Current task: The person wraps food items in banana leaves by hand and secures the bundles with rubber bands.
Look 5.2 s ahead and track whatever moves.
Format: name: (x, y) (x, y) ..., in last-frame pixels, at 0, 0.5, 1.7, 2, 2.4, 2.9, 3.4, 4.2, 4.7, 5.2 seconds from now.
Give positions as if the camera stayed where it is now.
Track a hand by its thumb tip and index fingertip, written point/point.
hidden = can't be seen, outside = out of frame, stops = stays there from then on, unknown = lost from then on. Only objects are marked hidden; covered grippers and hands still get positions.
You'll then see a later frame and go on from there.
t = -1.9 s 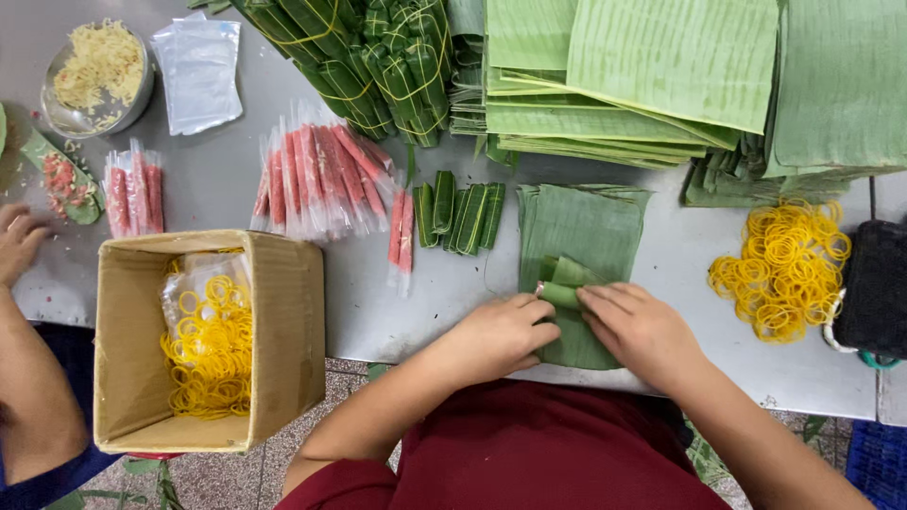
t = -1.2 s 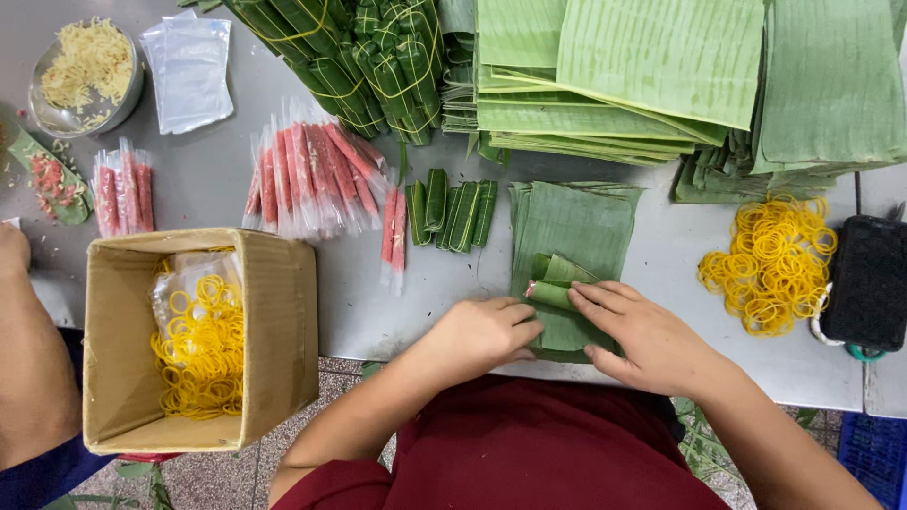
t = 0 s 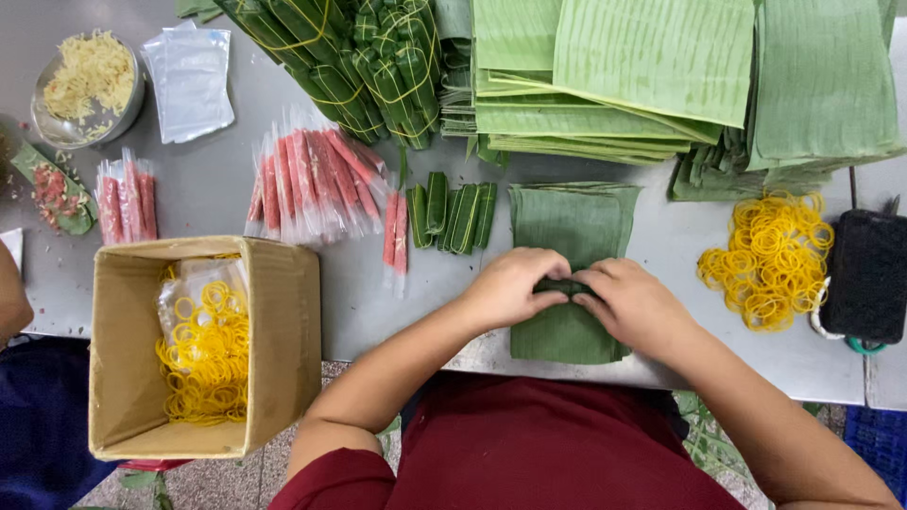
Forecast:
rolled banana leaf parcel: (564, 286) (565, 254) (564, 292) (567, 296) (575, 324) (586, 317) (612, 331) (608, 331) (557, 287) (561, 282)
dark green banana leaf wrapper: (570, 252) (568, 232) hidden hidden hidden hidden hidden hidden hidden hidden
yellow rubber band: hidden hidden hidden hidden hidden hidden hidden (787, 281) (678, 283) (562, 284)
left hand: (564, 302)/(562, 277) (557, 268)/(553, 249) (575, 309)/(573, 234) (563, 358)/(558, 259) (565, 330)/(594, 280) (569, 331)/(596, 283) (579, 369)/(624, 297) (601, 382)/(603, 274) (555, 338)/(561, 245) (563, 331)/(549, 237)
right hand: (579, 305)/(578, 281) (577, 271)/(578, 251) (565, 341)/(563, 274) (571, 355)/(568, 282) (564, 336)/(561, 312) (568, 347)/(573, 306) (631, 302)/(620, 293) (762, 255)/(765, 262) (586, 301)/(582, 299) (575, 343)/(581, 335)

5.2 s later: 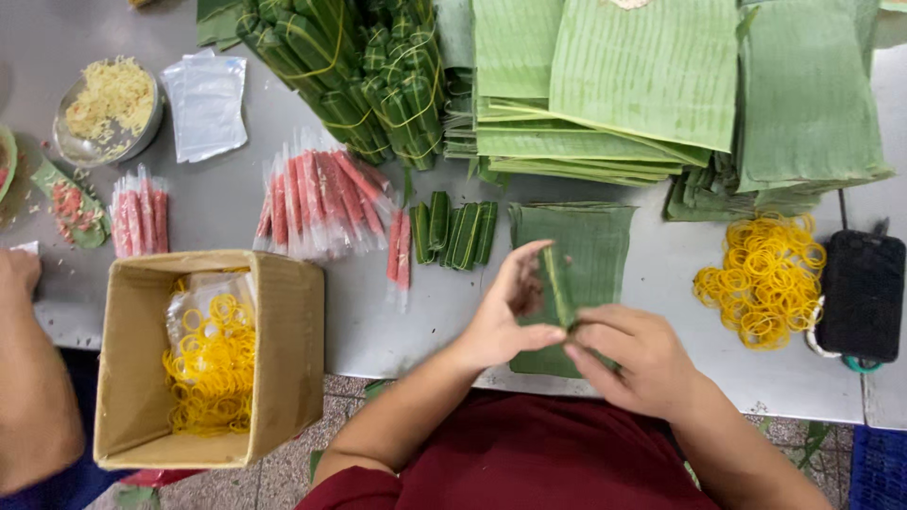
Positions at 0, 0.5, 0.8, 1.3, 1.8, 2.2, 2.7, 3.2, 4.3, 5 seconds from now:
rolled banana leaf parcel: (558, 289) (535, 309) (555, 304) (551, 338) (451, 243) hidden hidden hidden (453, 238) (453, 238)
pale banana leaf with a dry spot: (645, 69) (645, 69) (645, 69) (645, 69) (646, 62) (547, 196) (584, 222) (635, 219) (550, 266) (486, 255)
yellow rubber band: (560, 290) (534, 311) (556, 304) (567, 316) hidden hidden hidden hidden hidden hidden
left hand: (560, 337)/(546, 245) (568, 344)/(505, 265) (575, 353)/(536, 252) (531, 390)/(563, 288) (459, 284)/(449, 218) (476, 214)/(519, 204) (538, 270)/(536, 228) (402, 210)/(407, 187) (535, 281)/(533, 250) (495, 285)/(525, 221)
right hand: (573, 349)/(579, 340) (656, 307)/(591, 296) (581, 328)/(546, 298) (582, 294)/(566, 304) (662, 146)/(656, 110) (632, 239)/(603, 235) (637, 280)/(634, 237) (670, 294)/(653, 324) (581, 300)/(578, 276) (686, 276)/(671, 254)

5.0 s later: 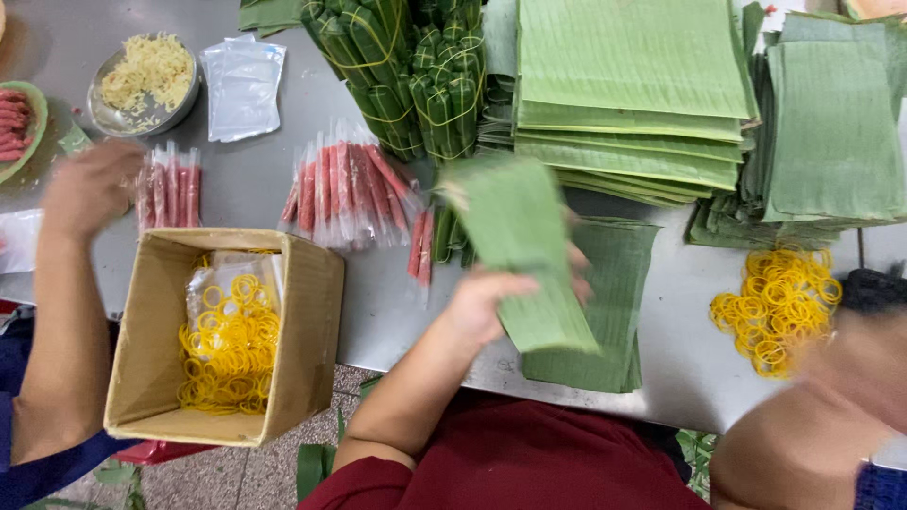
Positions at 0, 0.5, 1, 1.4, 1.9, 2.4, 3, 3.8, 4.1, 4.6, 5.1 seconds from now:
pale banana leaf with a dry spot: (522, 255) (575, 341) (574, 352) (590, 279) (587, 286) (594, 290) (588, 285) (586, 276) (578, 331) stops
pink meat stick in plastic: (415, 248) (415, 248) (415, 248) (422, 235) (468, 280) (584, 315) (582, 314) hidden hidden hidden hidden
dark green banana leaf wrapper: (595, 305) (595, 305) (595, 305) (595, 305) (595, 305) (595, 305) (595, 305) (595, 305) (596, 301) (596, 285) (597, 282)
left hand: (530, 285)/(564, 226) (538, 288)/(588, 301) (574, 369)/(571, 359) (423, 232)/(406, 235) (490, 295)/(491, 268) (546, 299)/(555, 301) (558, 336)/(566, 312) (571, 307)/(578, 294) (568, 396)/(565, 385) (575, 341)/(578, 332) (575, 352)/(573, 332)
right hand: (718, 297)/(703, 274) (587, 419)/(567, 377) (577, 350)/(582, 332) (588, 321)/(568, 295) (569, 343)/(568, 305) (618, 328)/(612, 342) (588, 340)/(590, 316) (593, 308)/(591, 285) (588, 354)/(585, 329) stops

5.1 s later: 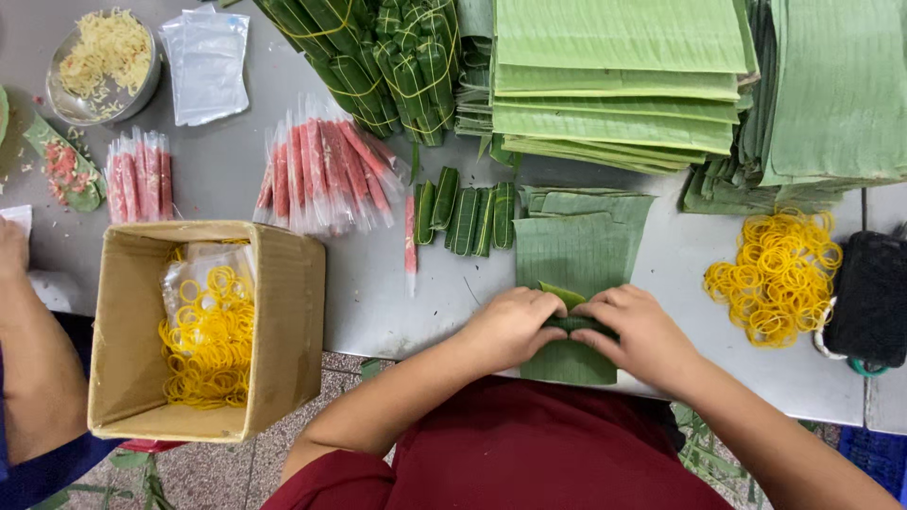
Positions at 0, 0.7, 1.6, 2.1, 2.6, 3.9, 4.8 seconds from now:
pale banana leaf with a dry spot: (570, 319) (562, 271) (572, 295) (576, 322) (593, 346) (629, 334) (635, 299)
dark green banana leaf wrapper: (575, 266) (567, 247) hidden hidden hidden hidden hidden
left hand: (562, 337)/(560, 316) (553, 284)/(553, 259) (567, 312)/(581, 269) (567, 332)/(582, 275) (584, 357)/(594, 293) (616, 375)/(625, 284) (620, 363)/(613, 263)
right hand: (578, 339)/(579, 313) (578, 293)/(571, 264) (593, 298)/(586, 249) (574, 368)/(585, 282) (577, 368)/(577, 309) (668, 295)/(635, 287) (668, 273)/(668, 269)

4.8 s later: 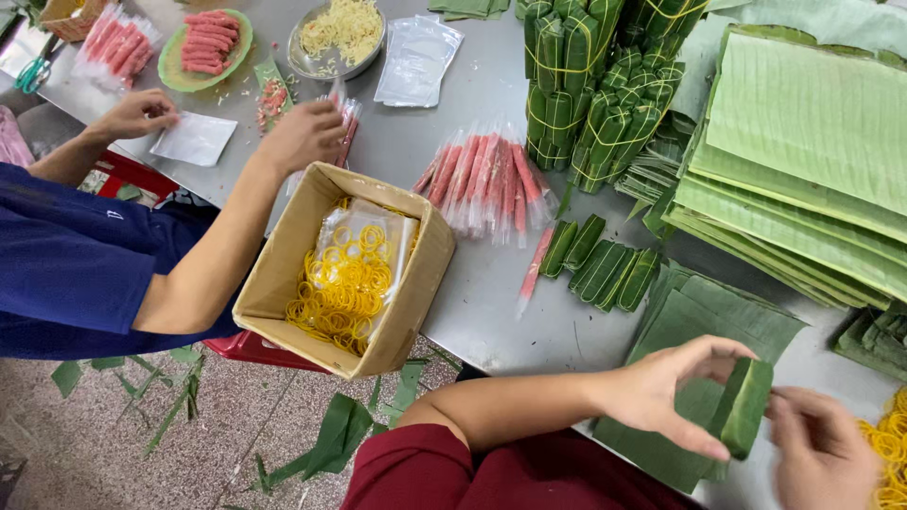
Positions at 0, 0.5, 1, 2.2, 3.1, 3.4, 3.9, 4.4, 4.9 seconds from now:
pale banana leaf with a dry spot: (743, 407) (701, 366) (718, 430) (702, 367) (594, 276) (601, 257) stops
banana leaf sheet with a glossy side: (811, 120) (811, 120) (811, 120) (811, 120) (811, 120) (839, 120) (843, 194) (770, 262) (693, 292)
yellow rubber band: (745, 390) (700, 360) (726, 394) (673, 369) (575, 279) hidden hidden hidden hidden
left hand: (724, 459)/(745, 361) (681, 407)/(711, 333) (666, 476)/(708, 372) (669, 419)/(681, 314) (574, 324)/(576, 236) (538, 290)/(542, 235) (593, 291)/(602, 275) (585, 231)/(599, 228) (639, 303)/(649, 288)
right hand: (785, 397)/(785, 394) (718, 393)/(728, 388) (753, 403)/(730, 400) (681, 422)/(641, 374) (796, 226)/(804, 229) (817, 184)/(833, 180) (838, 278)/(827, 271) (802, 395)/(783, 420) (707, 365)/(682, 358)

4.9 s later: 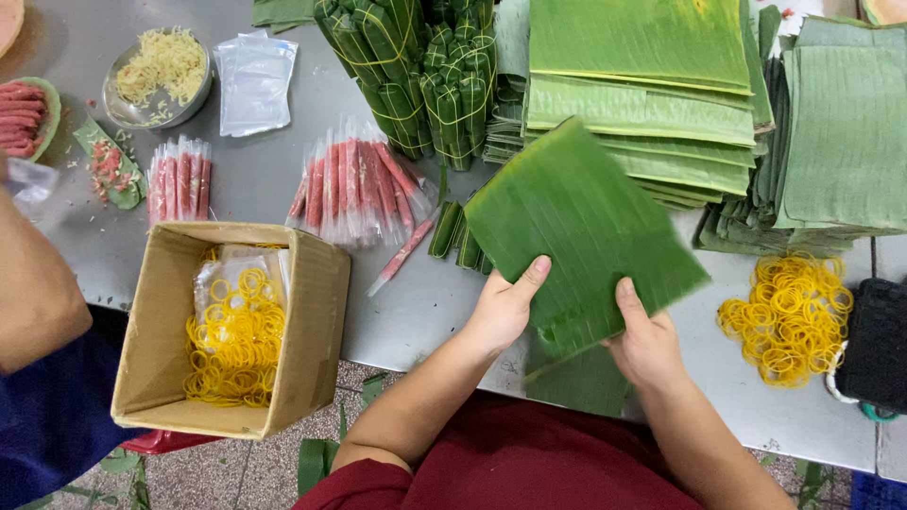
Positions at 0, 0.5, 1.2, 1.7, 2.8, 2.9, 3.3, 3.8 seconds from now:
banana leaf sheet with a glossy side: (581, 234) (525, 246) (529, 237) (455, 202) (603, 364) (602, 370) (575, 382) (601, 303)
pink meat stick in plastic: (402, 254) (402, 254) (402, 254) (402, 254) (402, 254) (402, 254) (402, 254) (422, 227)
left hand: (538, 259)/(546, 241) (526, 258)/(540, 227) (535, 247)/(539, 222) (459, 203)/(460, 183) (604, 344)/(620, 341) (553, 292)/(583, 305) (582, 381)/(587, 367) (419, 245)/(407, 225)
right hand: (616, 295)/(596, 295) (563, 312)/(558, 336) (661, 328)/(661, 297) (805, 328)/(786, 313) (662, 337)/(665, 314) (587, 409)/(583, 370) (585, 359)/(603, 344) (589, 348)/(574, 321)

